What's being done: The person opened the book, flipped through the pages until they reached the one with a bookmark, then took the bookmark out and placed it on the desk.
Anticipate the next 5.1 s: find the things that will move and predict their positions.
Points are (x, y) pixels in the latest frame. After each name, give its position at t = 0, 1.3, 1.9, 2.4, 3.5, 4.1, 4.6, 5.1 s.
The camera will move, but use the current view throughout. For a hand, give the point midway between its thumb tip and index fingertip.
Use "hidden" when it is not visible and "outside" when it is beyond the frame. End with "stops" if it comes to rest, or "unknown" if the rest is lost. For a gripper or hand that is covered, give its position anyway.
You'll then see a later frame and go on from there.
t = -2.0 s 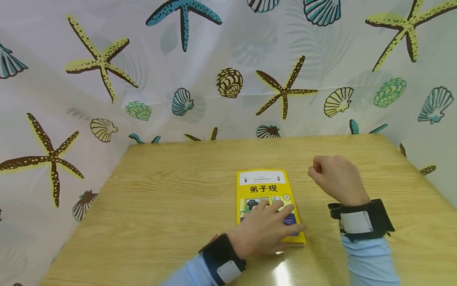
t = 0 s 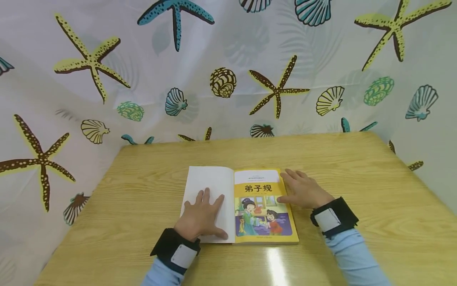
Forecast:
yellow illustrated children's book: (237, 204) (245, 196) stops
right hand: (278, 184) (280, 183) (279, 185) (279, 184) (240, 217) (239, 222) (263, 193) (285, 189)

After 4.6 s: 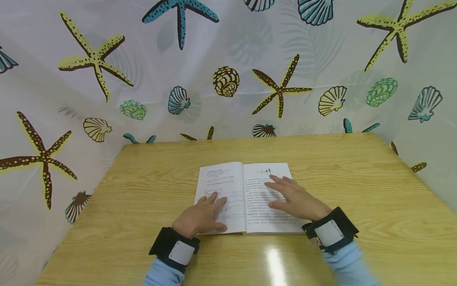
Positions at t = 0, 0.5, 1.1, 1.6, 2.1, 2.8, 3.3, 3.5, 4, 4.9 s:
right hand: (266, 192) (288, 189) (289, 188) (289, 187) (258, 187) (243, 219) (243, 220) (243, 220) (271, 203) (291, 196)

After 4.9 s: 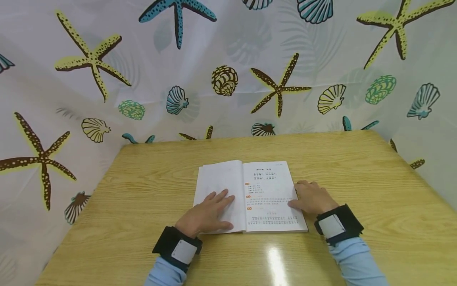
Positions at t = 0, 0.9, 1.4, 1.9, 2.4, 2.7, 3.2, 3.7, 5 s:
right hand: (290, 195) (290, 189) (253, 188) (245, 218) (245, 217) (245, 216) (255, 209) (287, 197) (291, 193)

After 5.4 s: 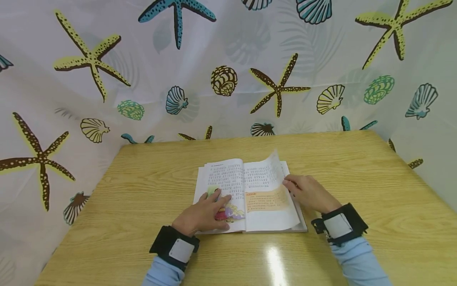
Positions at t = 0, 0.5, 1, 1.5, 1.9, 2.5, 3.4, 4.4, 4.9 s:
right hand: (280, 183) (244, 211) (245, 217) (245, 216) (248, 212) (281, 199) (287, 194) (287, 185) (250, 195)

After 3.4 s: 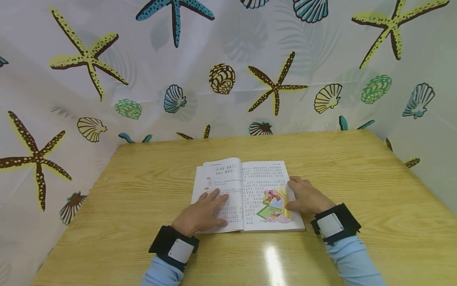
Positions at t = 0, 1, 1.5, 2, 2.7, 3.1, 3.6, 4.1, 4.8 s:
right hand: (285, 193) (285, 184) (248, 194) (243, 216) (243, 216) (258, 206) (284, 195) (288, 195) (282, 183)

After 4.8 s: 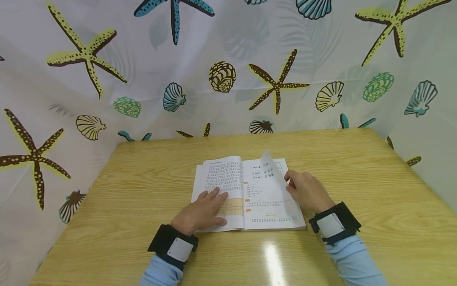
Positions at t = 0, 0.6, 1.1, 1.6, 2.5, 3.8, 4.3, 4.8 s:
right hand: (282, 181) (246, 213) (246, 213) (246, 213) (285, 194) (286, 187) (250, 203) (247, 211)

